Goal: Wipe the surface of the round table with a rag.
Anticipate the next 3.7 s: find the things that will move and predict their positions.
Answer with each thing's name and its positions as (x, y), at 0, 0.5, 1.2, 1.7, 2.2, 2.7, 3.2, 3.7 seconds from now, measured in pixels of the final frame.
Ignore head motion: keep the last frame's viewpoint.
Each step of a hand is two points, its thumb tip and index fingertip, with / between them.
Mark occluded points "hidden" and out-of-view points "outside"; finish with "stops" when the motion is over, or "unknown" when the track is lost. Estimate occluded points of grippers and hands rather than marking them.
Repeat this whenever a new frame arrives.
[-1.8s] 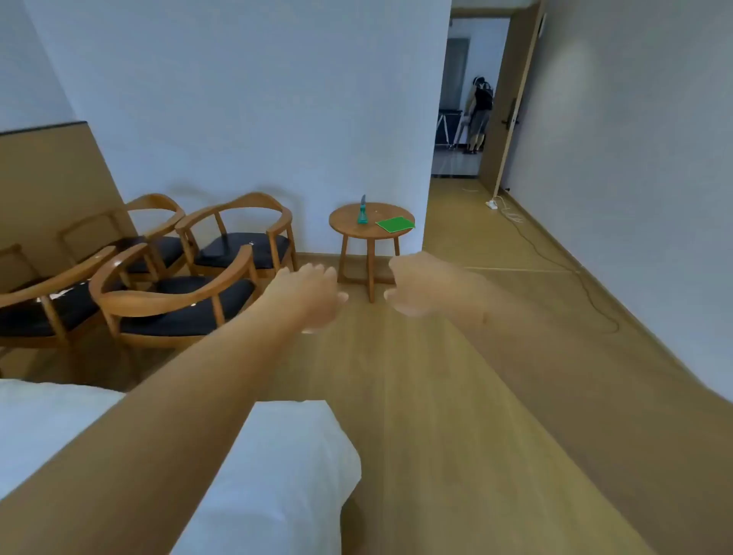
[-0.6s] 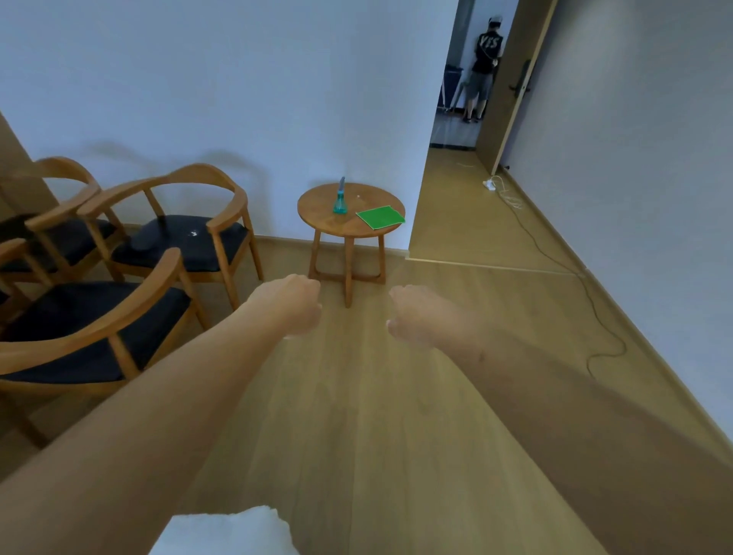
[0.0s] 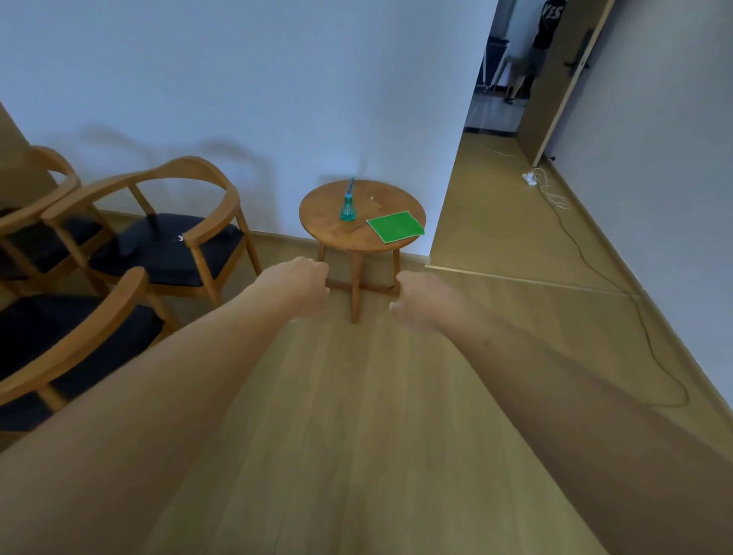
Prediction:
green cleaning rag: (395, 227) (395, 227) (395, 227) (395, 227) (395, 227) (398, 233) (378, 236) (376, 229)
left hand: (325, 281)/(317, 281) (332, 214)/(326, 214) (342, 174)/(340, 178) (348, 187)/(345, 187) (333, 217)/(329, 210) (343, 224)/(331, 218) stops
right hand: (393, 301)/(399, 288) (375, 229)/(382, 224) (383, 176)/(388, 175) (386, 180)/(390, 181) (385, 218)/(395, 214) (381, 223)/(397, 219) (361, 233)/(366, 229) (359, 226)/(366, 220)

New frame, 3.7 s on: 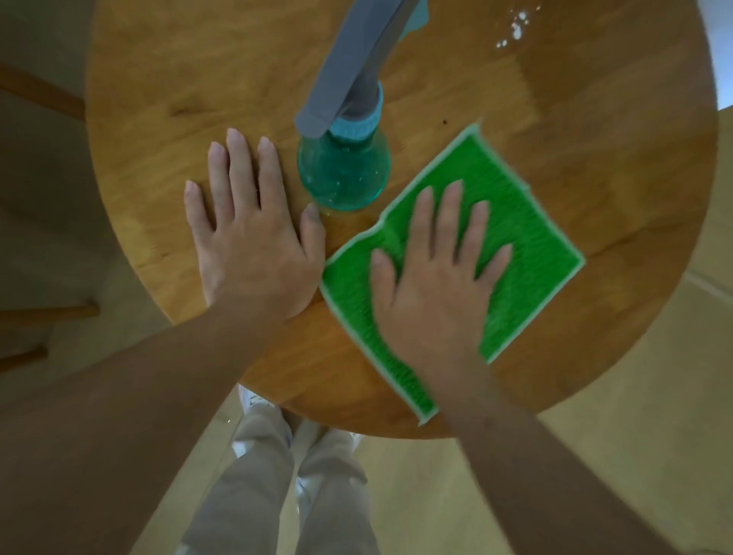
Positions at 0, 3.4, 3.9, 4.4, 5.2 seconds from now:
green cleaning rag: (452, 270) hidden hidden hidden (598, 276)
teal spray bottle: (346, 128) hidden hidden hidden (436, 215)

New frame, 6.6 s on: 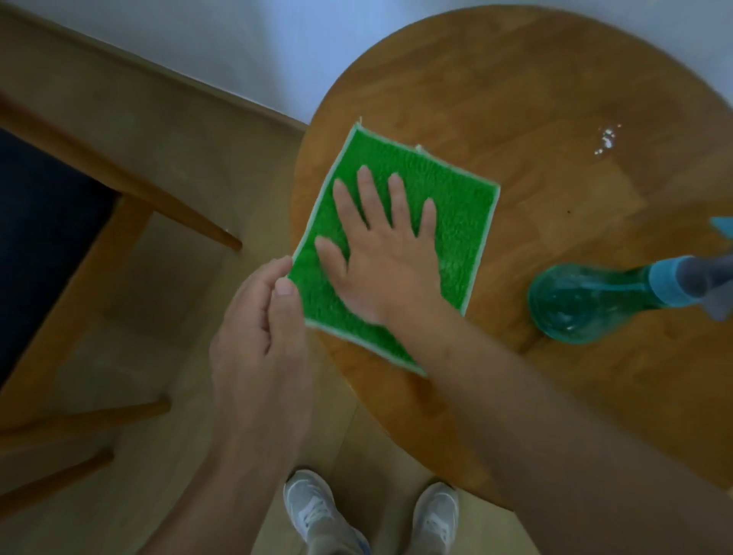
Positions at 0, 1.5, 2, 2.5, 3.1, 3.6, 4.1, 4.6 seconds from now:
green cleaning rag: (395, 243) hidden hidden hidden (582, 214) (631, 165) (599, 142) (522, 140)
teal spray bottle: (636, 288) (636, 288) (580, 322) (536, 348) stops

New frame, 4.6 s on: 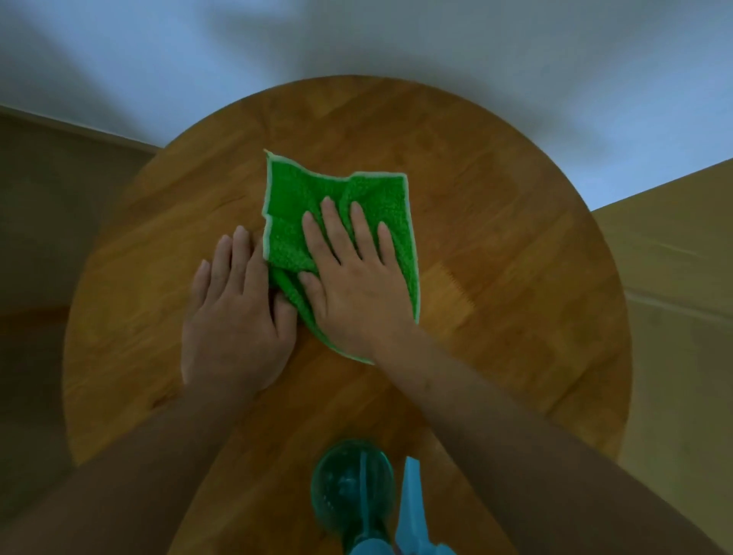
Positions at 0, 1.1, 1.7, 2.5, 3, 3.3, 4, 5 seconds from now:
green cleaning rag: (344, 254) (394, 282) (367, 271) (345, 228) (459, 222) (290, 170) (339, 152) (490, 201)
right hand: (302, 271)/(311, 218) (367, 280)/(383, 238) (320, 283)/(341, 233) (308, 237)/(305, 189) (423, 187)/(468, 163) (245, 178)/(247, 125) (289, 130)/(312, 83) (460, 169)/(501, 142)

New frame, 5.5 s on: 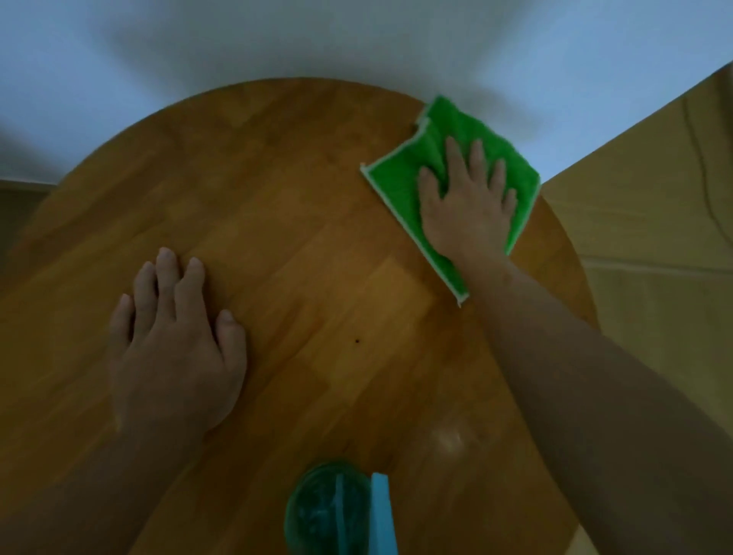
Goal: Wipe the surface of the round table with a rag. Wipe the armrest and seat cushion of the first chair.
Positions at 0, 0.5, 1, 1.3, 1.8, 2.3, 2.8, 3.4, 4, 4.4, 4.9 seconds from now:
green cleaning rag: (454, 195) (450, 205) (100, 287) (49, 383) (105, 377) outside hidden hidden hidden hidden hidden
left hand: (224, 308)/(190, 264) (207, 305)/(188, 256) (37, 370)/(1, 299) (64, 379)/(12, 315) (75, 427)/(70, 418) outside unknown
right hand: (424, 167)/(453, 137) (407, 175)/(442, 144) (76, 350)/(22, 293) (106, 422)/(34, 350) (179, 301)/(192, 304) outside unknown

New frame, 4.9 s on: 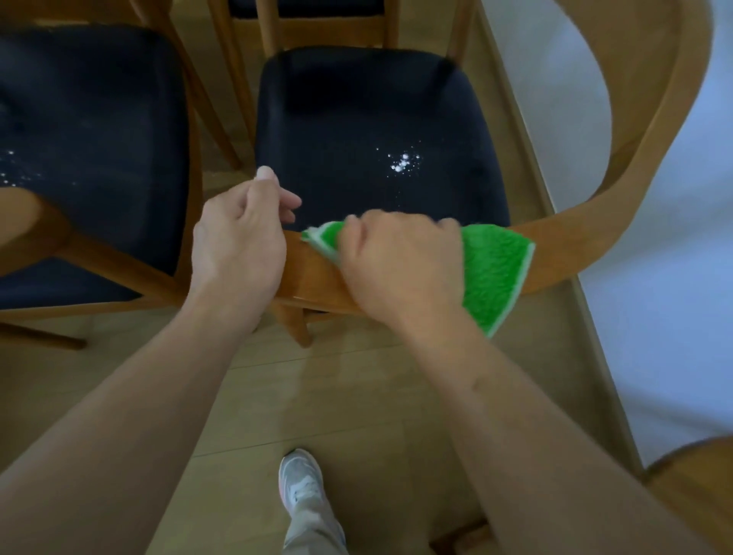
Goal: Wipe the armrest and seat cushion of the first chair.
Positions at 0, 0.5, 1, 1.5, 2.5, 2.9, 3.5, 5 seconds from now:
green cleaning rag: (435, 269) (467, 262) (407, 257) (520, 233) (400, 271) (470, 259) (423, 274) (537, 265)
left hand: (259, 164)/(302, 198) (322, 172)/(320, 213) (273, 142)/(306, 193) (300, 180)/(308, 217) (291, 158)/(305, 210) (285, 156)/(302, 210) (293, 161)/(299, 209) (526, 195)/(505, 222)
right hand: (356, 207)/(367, 233) (401, 234)/(416, 250) (302, 203)/(319, 234) (438, 197)/(462, 240) (337, 286)/(356, 241) (455, 261)/(479, 225) (404, 300)/(448, 252) (538, 255)/(536, 248)

